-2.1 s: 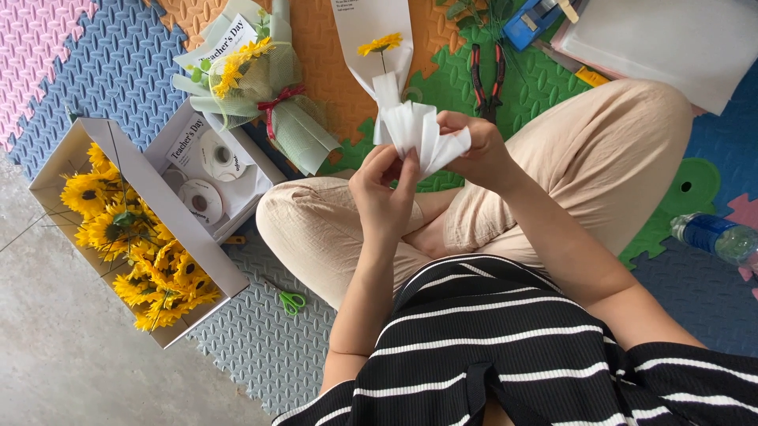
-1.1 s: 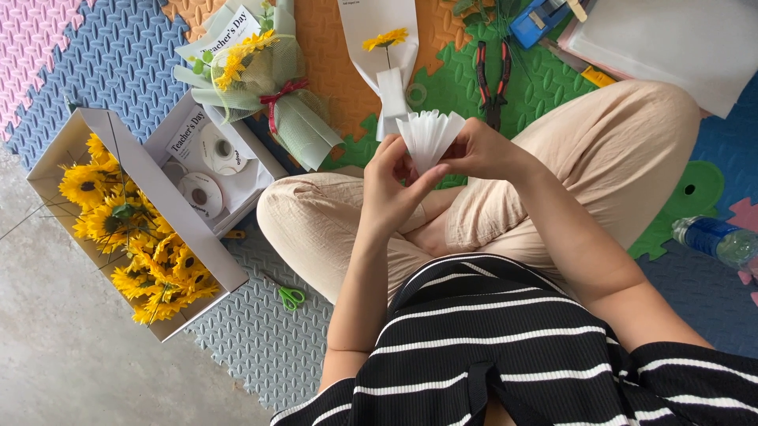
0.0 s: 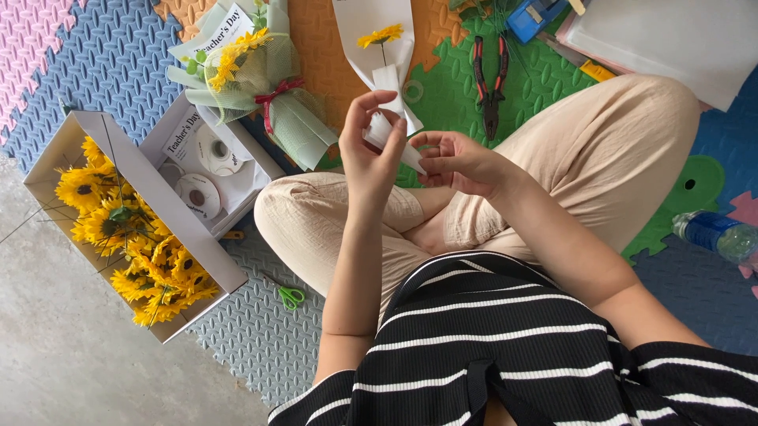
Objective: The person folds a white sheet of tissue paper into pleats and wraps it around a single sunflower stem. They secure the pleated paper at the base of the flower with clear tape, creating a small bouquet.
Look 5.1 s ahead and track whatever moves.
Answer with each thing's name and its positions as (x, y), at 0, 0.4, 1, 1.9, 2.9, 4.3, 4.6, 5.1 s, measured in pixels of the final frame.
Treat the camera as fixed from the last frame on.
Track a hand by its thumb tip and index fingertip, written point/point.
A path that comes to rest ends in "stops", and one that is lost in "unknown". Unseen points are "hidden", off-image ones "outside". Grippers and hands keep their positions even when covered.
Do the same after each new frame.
pleated white tissue paper: (391, 137) (417, 112) (395, 141) (417, 115) (384, 102) (390, 96) stops
left hand: (400, 120)/(390, 92) (398, 150)/(383, 106) (423, 170)/(415, 142) (378, 117)/(381, 95) (392, 131)/(390, 133) (394, 128)/(394, 127) (391, 128)/(389, 126) (390, 132)/(388, 132)
right hand: (422, 162)/(413, 148) (429, 152)/(419, 143) (426, 168)/(426, 157) (427, 158)/(421, 152) (398, 129)/(401, 116) (391, 119)/(397, 117) (392, 118)/(397, 115) (395, 124)/(401, 118)

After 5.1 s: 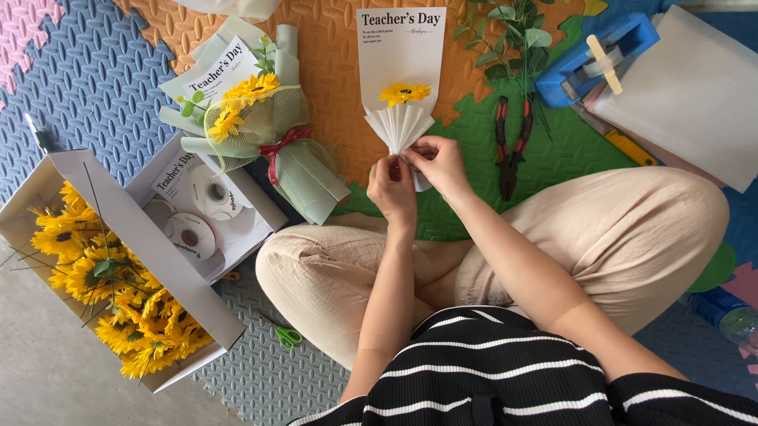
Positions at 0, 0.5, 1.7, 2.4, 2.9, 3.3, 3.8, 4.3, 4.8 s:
pleated white tissue paper: (399, 127) (397, 133) (400, 157) (408, 161) (419, 162) (408, 160) (403, 161) stops
single sunflower with white printed backing paper: (403, 82) (397, 90) (405, 118) (410, 123) (416, 126) (416, 123) (418, 118) (417, 117) (419, 125)
left hand: (397, 158)/(396, 159) (399, 165)/(399, 166) (402, 189)/(398, 188) (400, 195)/(396, 194) (410, 197)/(402, 193) (396, 192)/(394, 189) (394, 185)/(387, 182) (394, 185)/(395, 186) (397, 190)/(401, 185)
right hand: (403, 150)/(408, 143) (410, 152)/(413, 149) (401, 184)/(403, 172) (400, 187)/(403, 179) (402, 187)/(408, 177) (393, 179)/(409, 169) (405, 175)/(400, 168) (394, 174)/(405, 166) (397, 171)/(403, 160)

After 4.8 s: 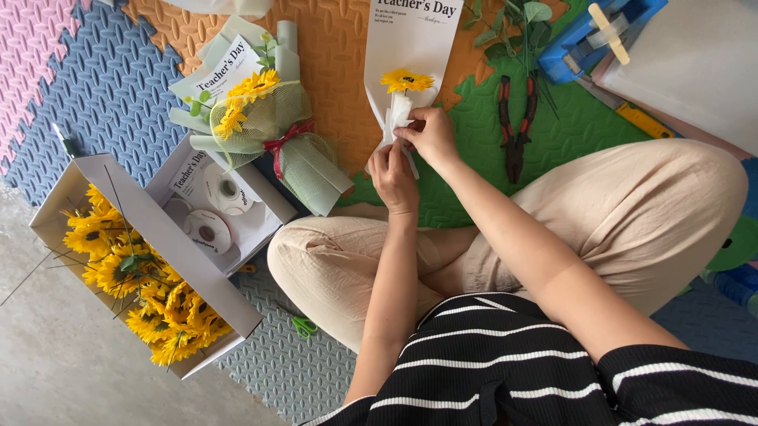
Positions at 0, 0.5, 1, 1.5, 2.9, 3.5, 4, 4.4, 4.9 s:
left hand: (394, 146)/(398, 142) (394, 149)/(396, 152) (390, 149)/(395, 160) (388, 150)/(386, 148) (393, 146)/(393, 144) stops
right hand: (395, 130)/(402, 120) (393, 128)/(405, 110) (415, 116)/(424, 108) (396, 136)/(400, 131) (397, 131)/(402, 132) (392, 133)/(397, 131) (397, 134)/(403, 134) stops

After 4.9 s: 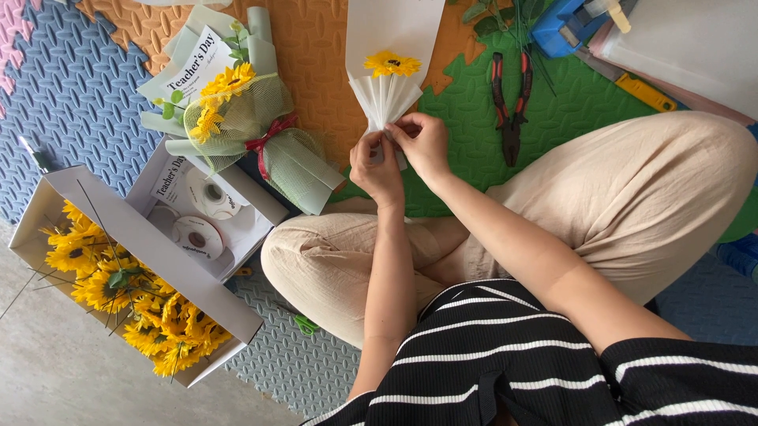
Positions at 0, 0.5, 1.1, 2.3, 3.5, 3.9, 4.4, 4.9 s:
single sunflower with white printed backing paper: (391, 56) (388, 57) (392, 57) (392, 56) (392, 63) (393, 64) (394, 63) (375, 60)
left hand: (381, 137)/(382, 135) (379, 138)/(378, 136) (386, 137)/(382, 137) (383, 134)/(383, 134) (381, 136)/(380, 136) (382, 135)/(379, 137) (387, 134)/(368, 130) (379, 137)/(357, 130)
right hand: (385, 123)/(392, 122) (399, 140)/(402, 121) (386, 134)/(410, 117) (384, 126)/(416, 114) (382, 115)/(391, 128) (386, 121)/(392, 135) (387, 137)/(400, 137) (387, 137)/(404, 124)

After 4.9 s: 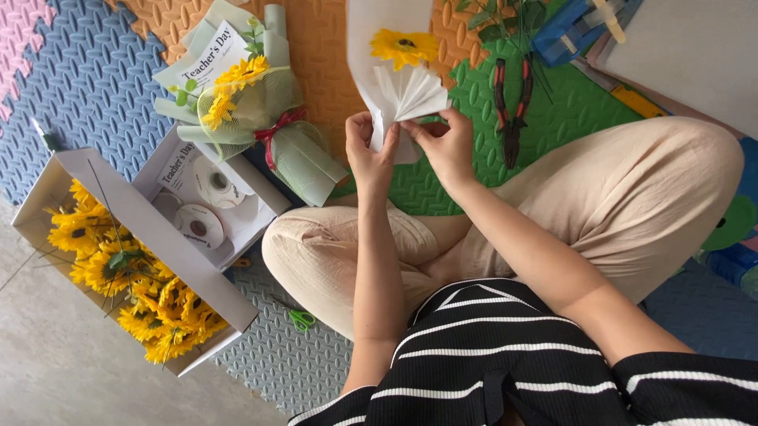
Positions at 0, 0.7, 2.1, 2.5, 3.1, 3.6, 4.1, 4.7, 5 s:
pleated white tissue paper: (409, 95) (385, 122) (307, 146) (316, 149) (303, 148) (311, 147) (306, 139) (359, 117) (359, 121)
single sunflower with white printed backing paper: (396, 50) (344, 72) (265, 102) (262, 113) (241, 116) (248, 116) (244, 110) (336, 66) (355, 61)
left hand: (396, 124)/(374, 118) (369, 164)/(335, 158) (332, 192)/(299, 194) (325, 193)/(318, 189) (312, 191)/(298, 184) (323, 186)/(290, 180) (311, 191)/(266, 211) (359, 172)/(326, 169) (355, 171)/(343, 174)
right hand: (404, 124)/(420, 112) (371, 156)/(387, 137) (329, 175)/(337, 164) (334, 172)/(346, 178) (319, 167)/(337, 167) (300, 198)/(312, 118) (302, 172)/(327, 112) (373, 155)/(368, 135) (366, 153)/(363, 127)

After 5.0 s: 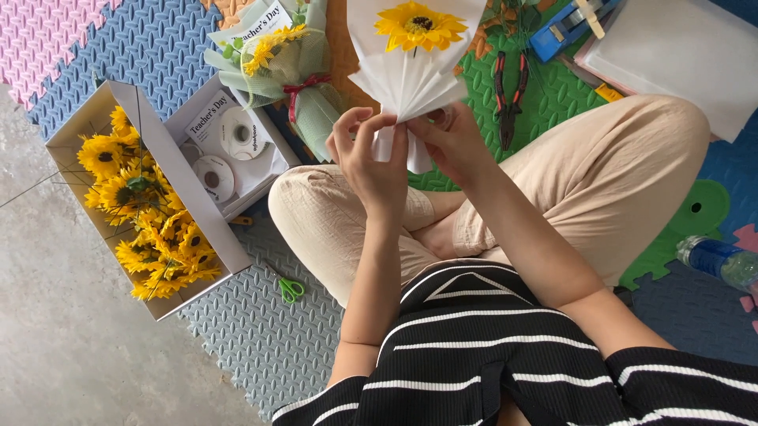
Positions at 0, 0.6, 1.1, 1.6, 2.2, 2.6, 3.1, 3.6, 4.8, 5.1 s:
pleated white tissue paper: (409, 88) (410, 87) (402, 90) (413, 90) (403, 88) (411, 93) (404, 92) (405, 98) (415, 93) (424, 103)
single sunflower with white printed backing paper: (415, 38) (416, 37) (410, 45) (413, 45) (415, 42) (414, 46) (411, 47) (412, 53) (427, 49) (415, 55)
small clear tape roll: (439, 117) (442, 119) (437, 120) (438, 122) (436, 121) (437, 123) (438, 124) (437, 126) (442, 126) (441, 133)
right hand: (406, 122)/(406, 104) (408, 124)/(411, 106) (406, 129)/(413, 114) (402, 129)/(411, 114) (403, 127)/(411, 117) (404, 130)/(421, 131) (404, 122)/(415, 128) stops

